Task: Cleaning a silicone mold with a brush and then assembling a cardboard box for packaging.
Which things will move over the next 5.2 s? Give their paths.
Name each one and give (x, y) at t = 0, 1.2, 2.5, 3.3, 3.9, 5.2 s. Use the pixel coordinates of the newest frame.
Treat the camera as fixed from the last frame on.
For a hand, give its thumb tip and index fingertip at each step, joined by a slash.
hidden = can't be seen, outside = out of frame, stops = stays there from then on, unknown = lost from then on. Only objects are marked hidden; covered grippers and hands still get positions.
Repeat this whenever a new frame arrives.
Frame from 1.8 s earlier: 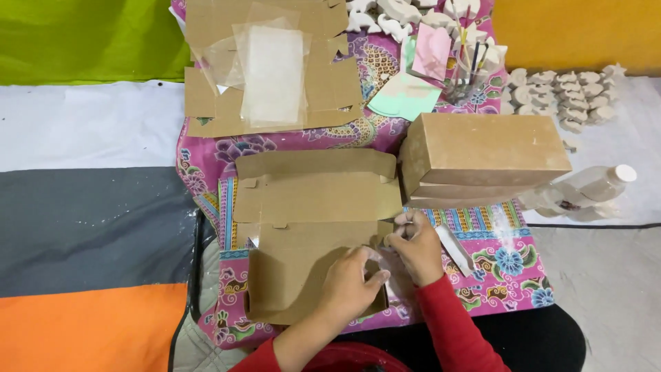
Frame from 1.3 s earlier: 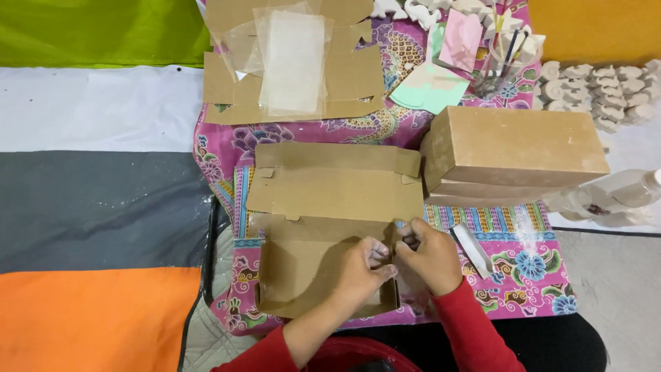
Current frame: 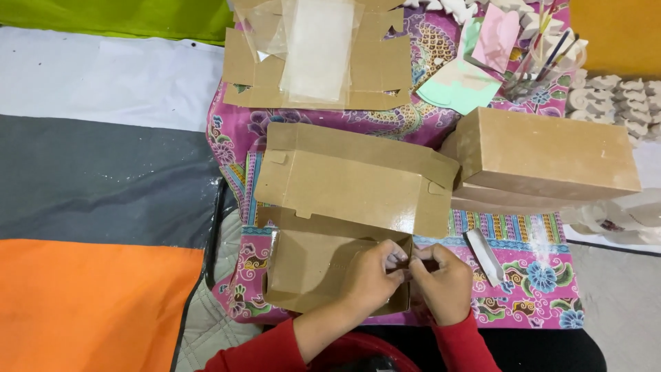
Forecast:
brown cardboard box with hinged lid: (346, 217) (339, 219) (331, 215) (333, 215) (342, 231) (345, 262)
left hand: (403, 274)/(405, 264) (277, 290)/(258, 253) (283, 303)/(267, 268) (283, 301)/(265, 272) (252, 210)/(239, 183) (427, 255)/(413, 251)
right hand: (418, 262)/(414, 259) (291, 215)/(289, 210) (277, 254)/(264, 258) (282, 266)/(267, 257) (267, 264)/(255, 262) (451, 241)/(456, 229)

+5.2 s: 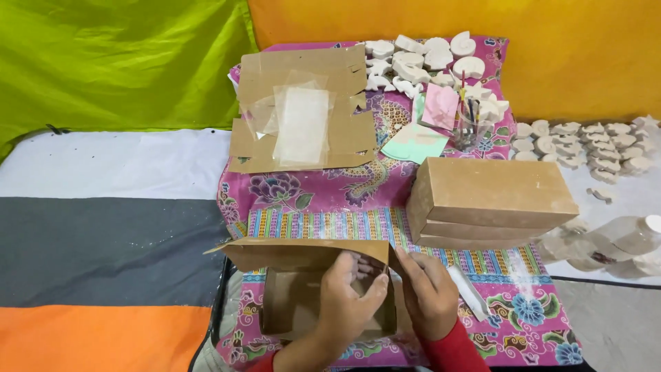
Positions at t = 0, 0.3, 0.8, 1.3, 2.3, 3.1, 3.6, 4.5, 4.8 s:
brown cardboard box with hinged lid: (315, 286) (310, 265) (313, 265) (316, 269) (317, 267) (315, 268) (316, 271) (320, 264) (316, 269)
left hand: (385, 277)/(373, 274) (366, 239)/(368, 235) (376, 246)/(376, 247) (382, 252)/(379, 255) (381, 253)/(380, 256) (383, 261)/(379, 254) (387, 270)/(386, 256) (235, 248)/(239, 243) (237, 266)/(245, 263)
right hand: (405, 264)/(401, 250) (392, 237)/(389, 237) (395, 244)/(391, 247) (395, 250)/(394, 254) (390, 252)/(393, 255) (396, 259)/(393, 260) (391, 261)/(393, 264) (263, 270)/(278, 259) (262, 255)/(267, 273)

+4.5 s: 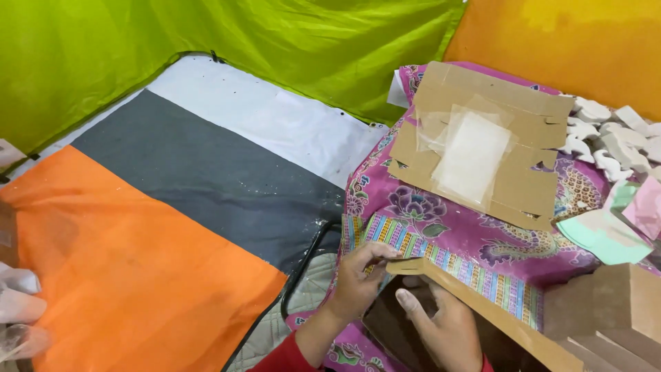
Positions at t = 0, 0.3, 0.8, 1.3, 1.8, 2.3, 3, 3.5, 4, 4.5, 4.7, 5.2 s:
brown cardboard box with hinged lid: (480, 325) (482, 332) (488, 351) (501, 357) (505, 348) (503, 350) (504, 345) (508, 343) (508, 345) stops
left hand: (389, 259)/(396, 256) (383, 277)/(395, 279) (431, 326)/(421, 279) (393, 309)/(431, 288) (422, 311)/(423, 290) (425, 309)/(424, 289) (428, 314)/(421, 298) (429, 317)/(420, 306) (429, 318)/(419, 304) (429, 317)/(422, 308) (426, 317)/(423, 309) (427, 317)/(430, 307)
right hand: (406, 294)/(416, 287) (418, 281)/(408, 299) (405, 319)/(430, 293) (420, 319)/(432, 294) (436, 318)/(446, 322) (428, 323)/(440, 322) (434, 323)/(436, 332) (441, 327)/(443, 346) (436, 329)/(436, 341) (432, 330)/(445, 346) (431, 330)/(450, 353) (434, 321)/(442, 326)

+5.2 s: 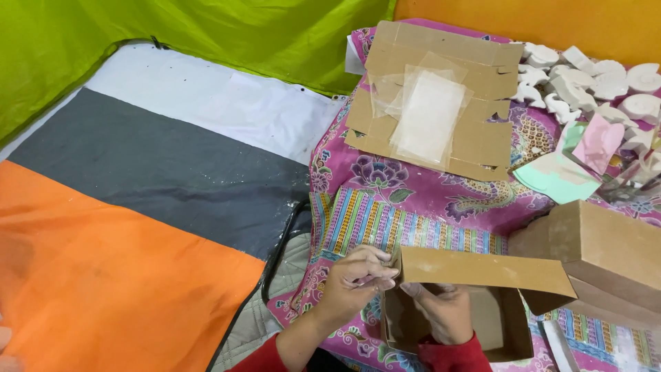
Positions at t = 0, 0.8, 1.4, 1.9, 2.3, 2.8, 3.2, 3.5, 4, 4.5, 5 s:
brown cardboard box with hinged lid: (475, 300) (460, 311) (436, 310) (428, 334) (433, 340) (437, 243) (433, 248) (440, 264) (425, 257) (428, 214) (426, 223)
left hand: (393, 282)/(395, 272) (393, 272)/(395, 232) (375, 262)/(381, 241) (373, 298)/(368, 269) (403, 330)/(364, 253) (383, 196)/(369, 175) (385, 199)/(362, 172) (403, 216)/(380, 185) (382, 215)/(362, 190) (391, 183)/(381, 179) (398, 197)/(383, 180)
right hand: (406, 285)/(414, 288) (520, 355)/(520, 351) (513, 342)/(526, 306) (541, 368)/(544, 332) (500, 359)/(523, 325) (519, 255)/(600, 233) (500, 265)/(524, 241) (475, 269)/(479, 252) (464, 269)/(478, 258) (461, 242)/(468, 223) (462, 252)/(469, 234)

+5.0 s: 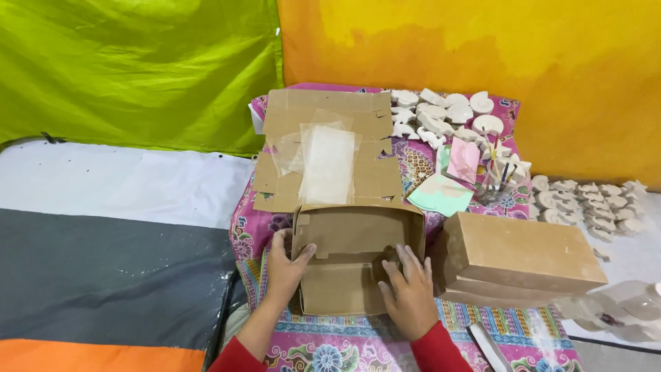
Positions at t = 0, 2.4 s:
left hand: (314, 246)/(297, 232) (295, 318)/(277, 319)
right hand: (383, 282)/(384, 264) (385, 50)/(393, 26)

